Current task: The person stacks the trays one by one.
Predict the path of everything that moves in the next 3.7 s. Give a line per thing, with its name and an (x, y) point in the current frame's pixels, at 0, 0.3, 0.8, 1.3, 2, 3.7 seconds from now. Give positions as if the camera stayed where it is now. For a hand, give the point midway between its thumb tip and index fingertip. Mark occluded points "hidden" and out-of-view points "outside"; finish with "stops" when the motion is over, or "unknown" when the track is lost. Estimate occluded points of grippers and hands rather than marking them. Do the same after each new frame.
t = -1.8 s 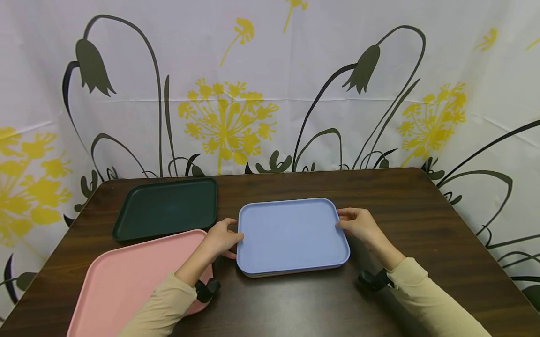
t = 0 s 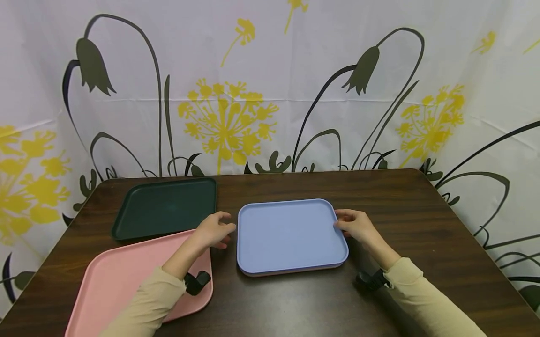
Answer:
left hand: (223, 221) (203, 211) (160, 201) (122, 206) (102, 216) (106, 225)

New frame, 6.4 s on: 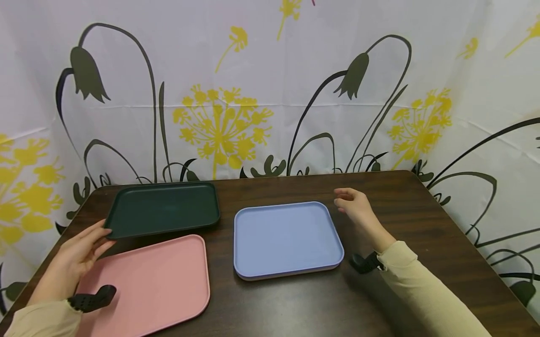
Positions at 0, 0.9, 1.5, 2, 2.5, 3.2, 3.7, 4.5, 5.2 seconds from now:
dark green tray: hidden (163, 205) (174, 204) (193, 202) (210, 202) (230, 204) (248, 208) (273, 214) (284, 224)
right hand: (323, 195) (282, 183) (254, 192) (249, 197) (254, 195) (271, 195) (288, 195) (310, 199) (319, 207)

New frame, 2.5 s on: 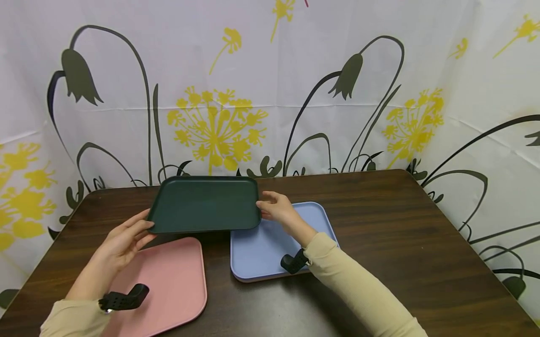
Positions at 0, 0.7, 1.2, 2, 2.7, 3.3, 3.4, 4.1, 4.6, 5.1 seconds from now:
dark green tray: (206, 204) (227, 206) (244, 209) (269, 215) (281, 224) (285, 229) (285, 229) (285, 233) (284, 237) (285, 238)
left hand: (146, 216) (165, 216) (182, 219) (208, 223) (220, 232) (225, 238) (226, 239) (226, 241) stops
right hand: (250, 197) (268, 196) (284, 196) (306, 199) (315, 207) (317, 210) (317, 211) (317, 215) stops

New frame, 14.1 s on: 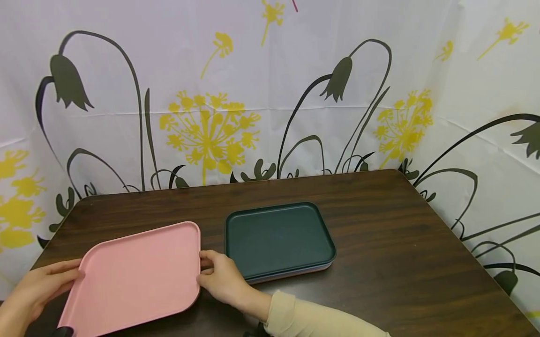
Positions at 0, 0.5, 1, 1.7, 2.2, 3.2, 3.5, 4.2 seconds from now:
pink tray: (137, 278) (155, 257) (189, 241) (227, 234) (248, 230) (273, 233) (277, 234) (279, 235)
right hand: (189, 264) (205, 243) (236, 225) (269, 219) (288, 217) (309, 221) (311, 222) (313, 226)

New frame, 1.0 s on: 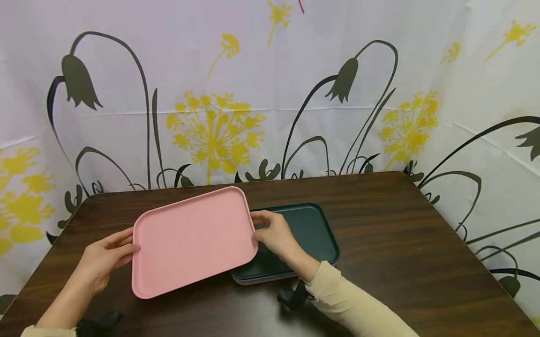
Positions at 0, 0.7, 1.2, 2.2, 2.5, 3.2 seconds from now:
pink tray: (195, 240) (232, 233) (252, 230) (277, 233) (281, 234) (283, 235)
right hand: (241, 224) (274, 219) (292, 217) (313, 222) (315, 223) (317, 227)

